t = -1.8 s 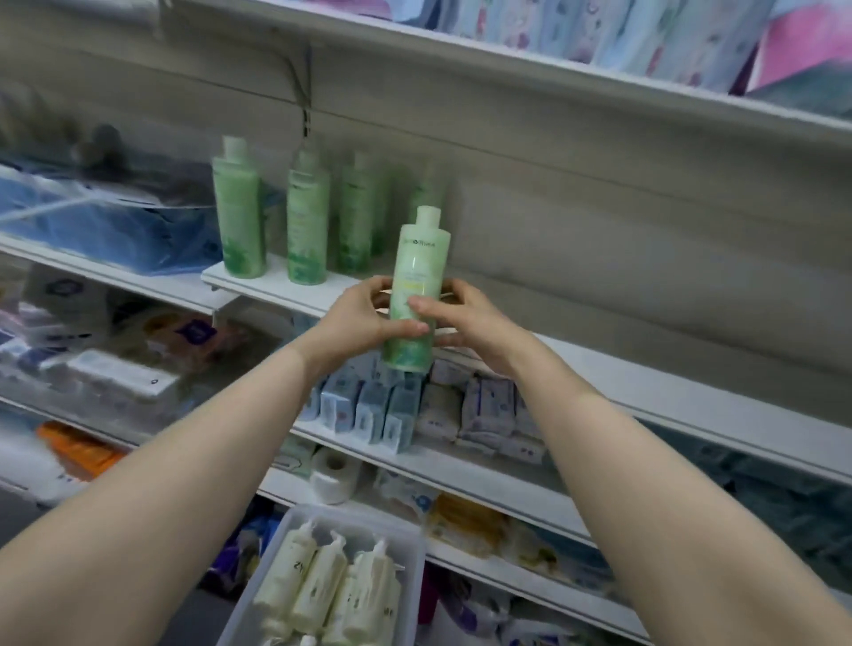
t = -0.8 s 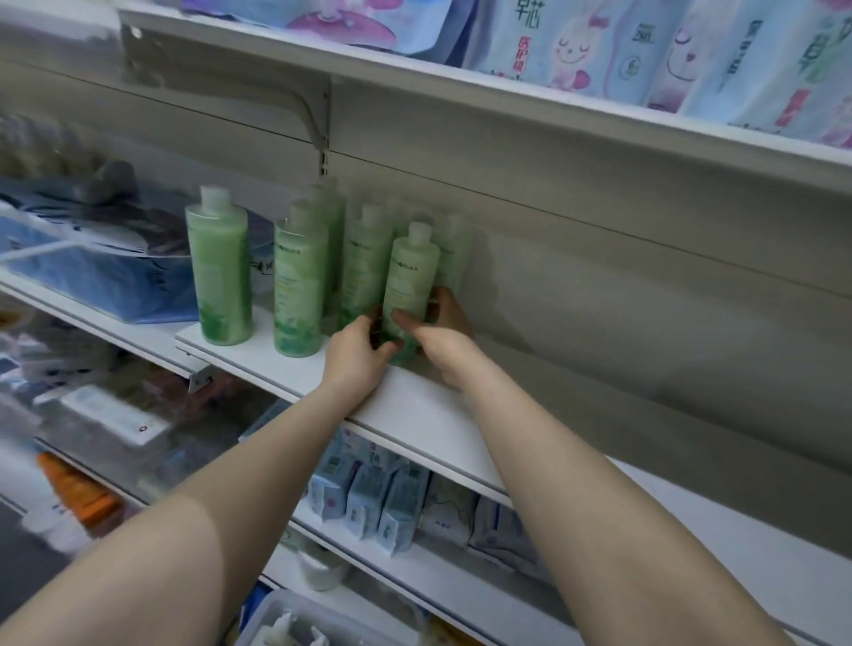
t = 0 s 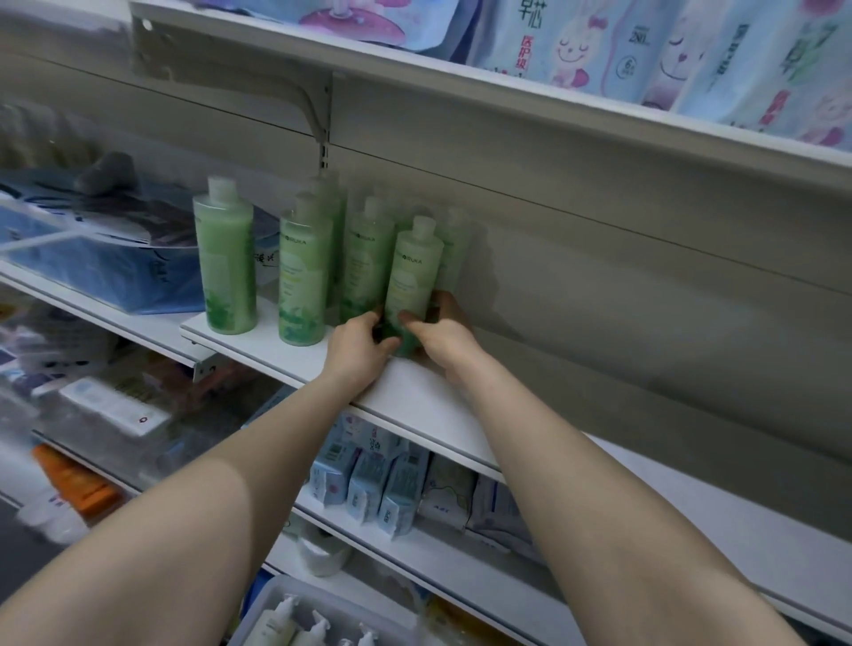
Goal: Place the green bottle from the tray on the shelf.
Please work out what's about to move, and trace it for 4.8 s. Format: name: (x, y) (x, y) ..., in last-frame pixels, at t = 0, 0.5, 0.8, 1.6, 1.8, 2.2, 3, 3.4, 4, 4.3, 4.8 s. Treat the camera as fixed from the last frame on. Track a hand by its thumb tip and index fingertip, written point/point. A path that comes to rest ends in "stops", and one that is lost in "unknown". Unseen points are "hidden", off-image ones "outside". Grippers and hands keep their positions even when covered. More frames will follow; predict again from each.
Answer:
green bottle: outside outside outside outside outside outside outside outside (352, 512) (371, 396) (370, 315)
left hand: (398, 340)/(385, 322) (370, 389)/(367, 354) (349, 486)/(352, 454) outside outside outside outside outside (337, 604)/(337, 527) (368, 476)/(357, 417) (370, 380)/(356, 323)
right hand: (392, 312)/(415, 297) (396, 382)/(410, 349) (367, 499)/(372, 470) outside outside outside outside outside (328, 532)/(372, 478) (348, 417)/(388, 374) (348, 337)/(387, 295)

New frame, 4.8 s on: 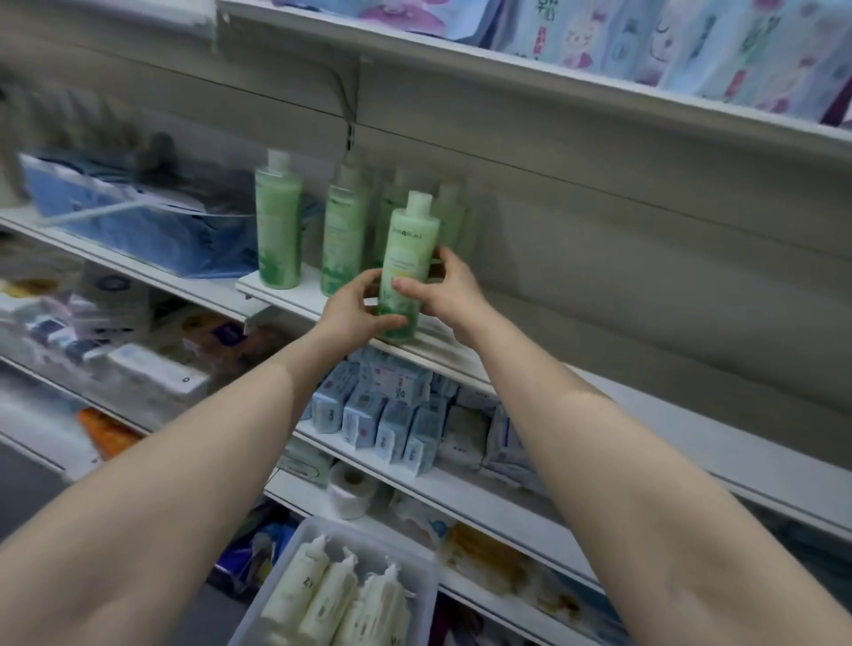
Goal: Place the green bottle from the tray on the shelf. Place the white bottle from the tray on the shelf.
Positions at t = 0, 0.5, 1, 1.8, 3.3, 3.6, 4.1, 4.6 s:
white ZYOME pump bottle: outside outside outside outside outside outside (367, 554) (468, 400)
left hand: (406, 321)/(392, 276) (394, 317)/(387, 271) (370, 336)/(368, 301) (307, 602)/(312, 572) outside outside (354, 620)/(350, 560) (463, 463)/(449, 405)
right hand: (389, 283)/(418, 251) (376, 280)/(411, 258) (402, 330)/(411, 304) (337, 621)/(338, 598) outside outside (368, 530)/(374, 525) (475, 378)/(474, 380)

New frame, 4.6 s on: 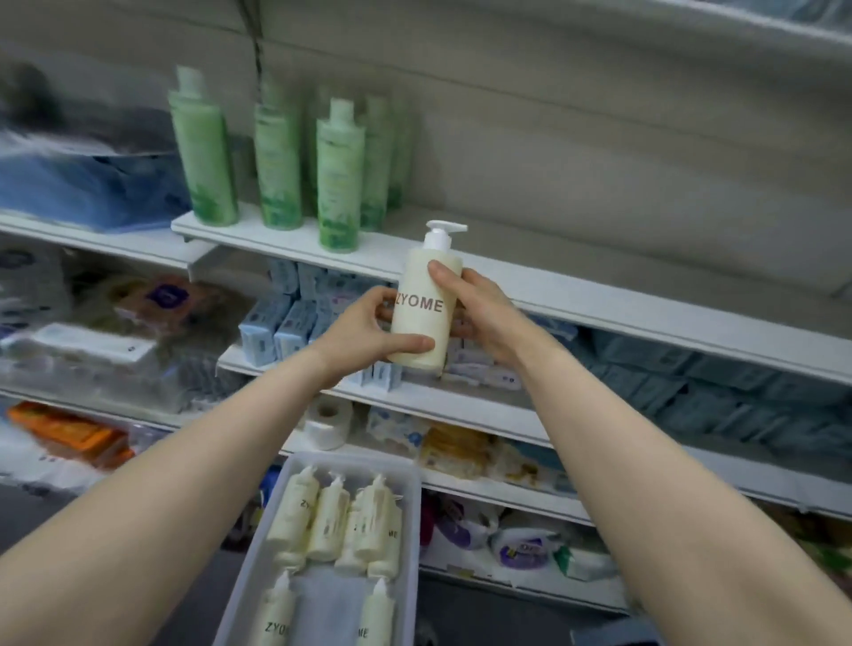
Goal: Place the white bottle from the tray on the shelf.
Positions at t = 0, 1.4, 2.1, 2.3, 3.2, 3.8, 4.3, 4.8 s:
white ZYOME pump bottle: (426, 302) (443, 185) (441, 185) (447, 176) stops
white ZYOME pump bottle: (276, 614) (276, 614) (276, 614) (276, 614) (276, 614) (275, 595) (283, 611) (301, 613)
left hand: (430, 342)/(410, 301) (456, 210)/(435, 178) (443, 221)/(432, 190) (452, 231)/(441, 199) (350, 450)/(351, 426) (288, 618)/(271, 594) (283, 645)/(258, 623) (317, 637)/(285, 627)
right hand: (430, 268)/(429, 276) (443, 172)/(453, 155) (458, 198)/(459, 184) (457, 217)/(465, 194) (373, 453)/(369, 438) (322, 598)/(321, 588) (309, 621)/(307, 613) (316, 606)/(308, 613)

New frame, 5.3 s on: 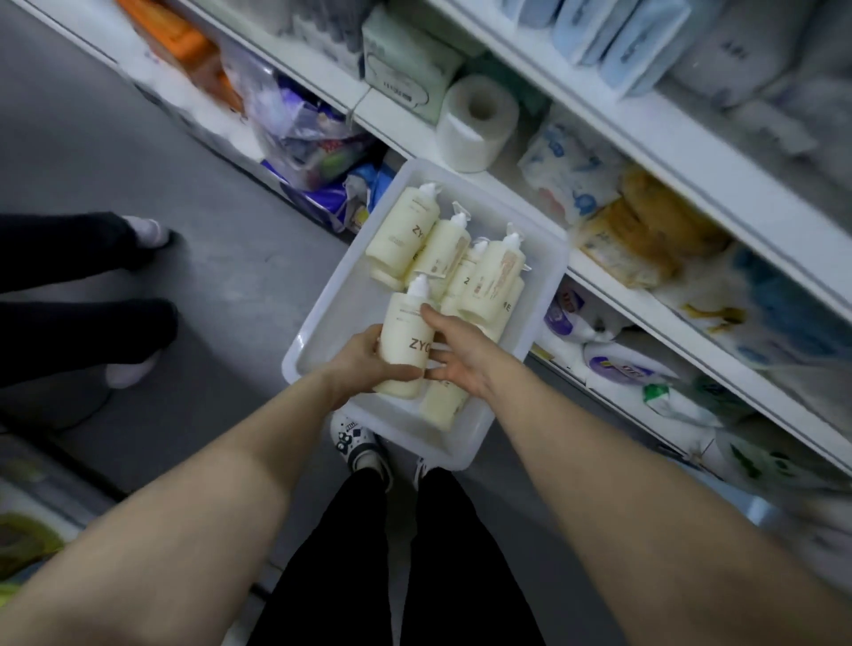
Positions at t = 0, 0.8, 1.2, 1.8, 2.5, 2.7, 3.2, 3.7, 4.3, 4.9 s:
white ZYOME pump bottle: (406, 340) (558, 213) hidden hidden hidden hidden hidden hidden hidden hidden
left hand: (421, 370)/(401, 332) (559, 308)/(526, 182) unknown
right hand: (419, 309)/(416, 319) (576, 171)/(561, 157) unknown

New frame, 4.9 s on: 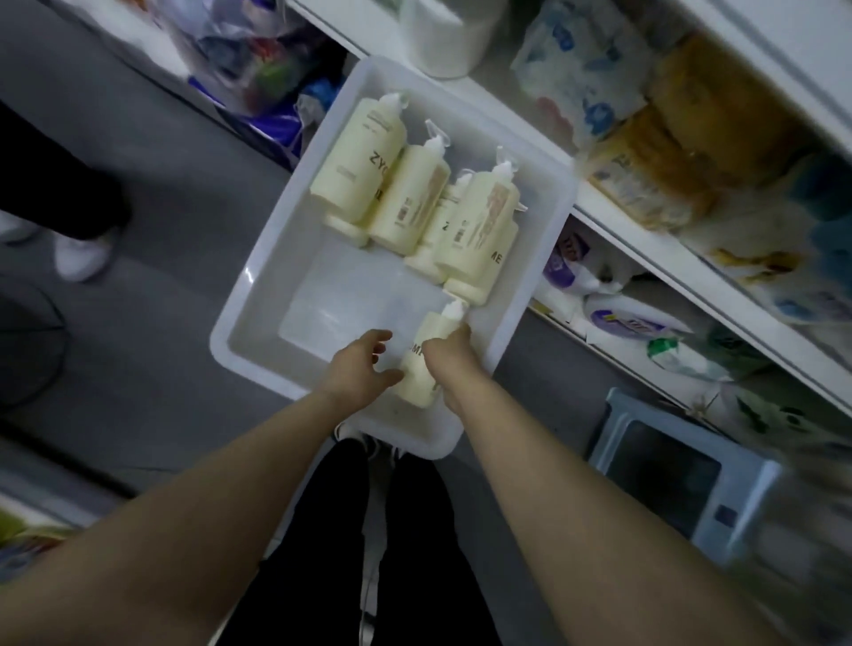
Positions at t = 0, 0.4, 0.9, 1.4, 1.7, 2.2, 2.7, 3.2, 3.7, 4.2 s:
white ZYOME pump bottle: (429, 356) (396, 335) (396, 336) (379, 302) (371, 255) hidden hidden hidden hidden hidden
left hand: (403, 374)/(389, 335) (396, 365)/(377, 339) (406, 371)/(372, 329) (395, 374)/(391, 291) (408, 354)/(398, 195) unknown
right hand: (426, 346)/(452, 325) (403, 346)/(401, 327) (386, 314)/(392, 324) (392, 249)/(388, 255) (374, 128)/(367, 170) unknown

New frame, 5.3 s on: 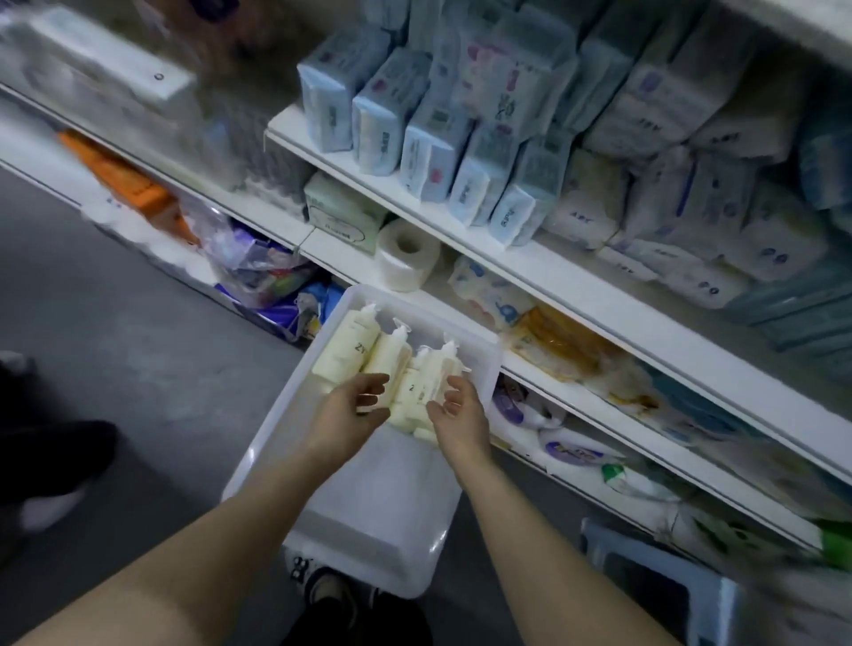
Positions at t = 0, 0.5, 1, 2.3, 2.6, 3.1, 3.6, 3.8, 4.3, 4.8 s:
white ZYOME pump bottle: (434, 384) (434, 383) (426, 389) outside outside outside outside outside outside outside
left hand: (388, 411)/(388, 380) (427, 414)/(405, 388) (434, 421)/(416, 400) outside/(809, 295) outside outside outside outside outside outside
right hand: (432, 402)/(444, 378) (429, 381)/(448, 373) (412, 386)/(433, 378) outside unknown

